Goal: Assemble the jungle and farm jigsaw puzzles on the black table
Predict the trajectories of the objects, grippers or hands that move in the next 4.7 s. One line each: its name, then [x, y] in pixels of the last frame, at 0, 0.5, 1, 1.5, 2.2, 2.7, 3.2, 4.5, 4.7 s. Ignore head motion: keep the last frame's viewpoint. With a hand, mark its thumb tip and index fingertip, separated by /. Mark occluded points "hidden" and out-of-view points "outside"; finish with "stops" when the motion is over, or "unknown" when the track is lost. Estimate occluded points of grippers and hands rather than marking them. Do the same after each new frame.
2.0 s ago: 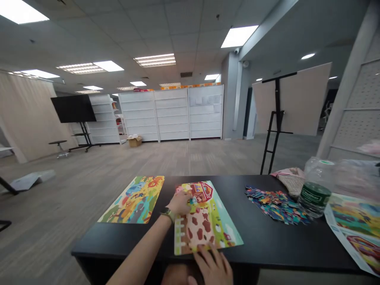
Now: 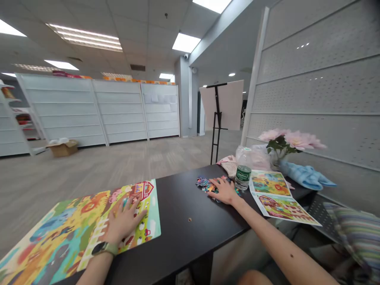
pile of loose colorful puzzle pieces: [213, 188] [211, 193] [202, 200] [206, 200] [202, 198] [204, 195] stops
left hand: [144, 210]/[140, 199] [143, 208]/[140, 201] [198, 214]/[194, 192] [191, 205]/[195, 200] [190, 205]/[194, 201] [197, 211]/[196, 202] [202, 238]/[204, 232] [181, 244]/[181, 228] [180, 241]/[180, 234]
right hand: [209, 191]/[211, 179] [197, 204]/[197, 192] [207, 201]/[204, 188] [217, 193]/[211, 188] [210, 203]/[207, 191] [216, 194]/[213, 190] [212, 209]/[208, 209] [193, 208]/[188, 203] [186, 217]/[182, 209]

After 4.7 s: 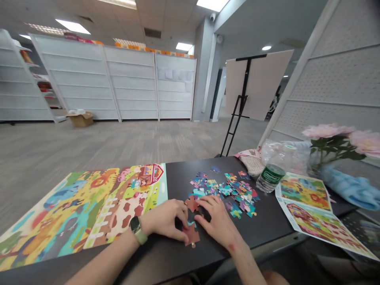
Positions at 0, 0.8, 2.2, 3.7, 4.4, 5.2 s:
brown puzzle piece with blue edge: [191, 235] [187, 225] [188, 226] [186, 232] [190, 236] [191, 239]
reddish-brown puzzle piece: [192, 204] [193, 214] [195, 215] [201, 215] [199, 213] [194, 211]
left hand: [192, 245]/[191, 233] [188, 235]/[185, 221] [188, 239]/[193, 218] [192, 242]/[189, 217] [186, 233]/[184, 219] [192, 239]/[188, 214]
right hand: [198, 214]/[195, 204] [201, 218]/[196, 217] [201, 220]/[195, 220] [207, 210]/[201, 211] [207, 218]/[197, 209] [203, 217]/[195, 216]

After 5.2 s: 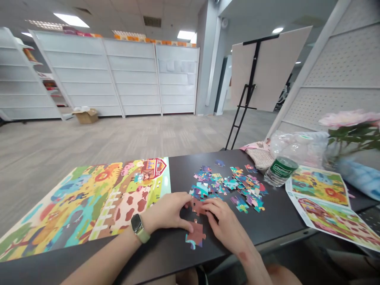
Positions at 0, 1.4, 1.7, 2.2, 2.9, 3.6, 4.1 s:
brown puzzle piece with blue edge: [195, 234] [195, 239] [195, 238] [195, 238] [195, 236] [193, 232] [194, 242]
reddish-brown puzzle piece: [198, 207] [196, 215] [196, 215] [196, 217] [195, 219] [192, 216] [193, 221]
left hand: [196, 234]/[192, 209] [197, 239]/[200, 207] [197, 239]/[198, 213] [197, 241]/[199, 215] [197, 238]/[197, 222] [195, 240]/[195, 210] [195, 250]/[201, 206]
right hand: [208, 212]/[200, 211] [205, 220]/[196, 220] [204, 221]/[197, 220] [202, 220]/[193, 217] [207, 225]/[195, 224] [221, 195]/[215, 190] [218, 180]/[215, 175]

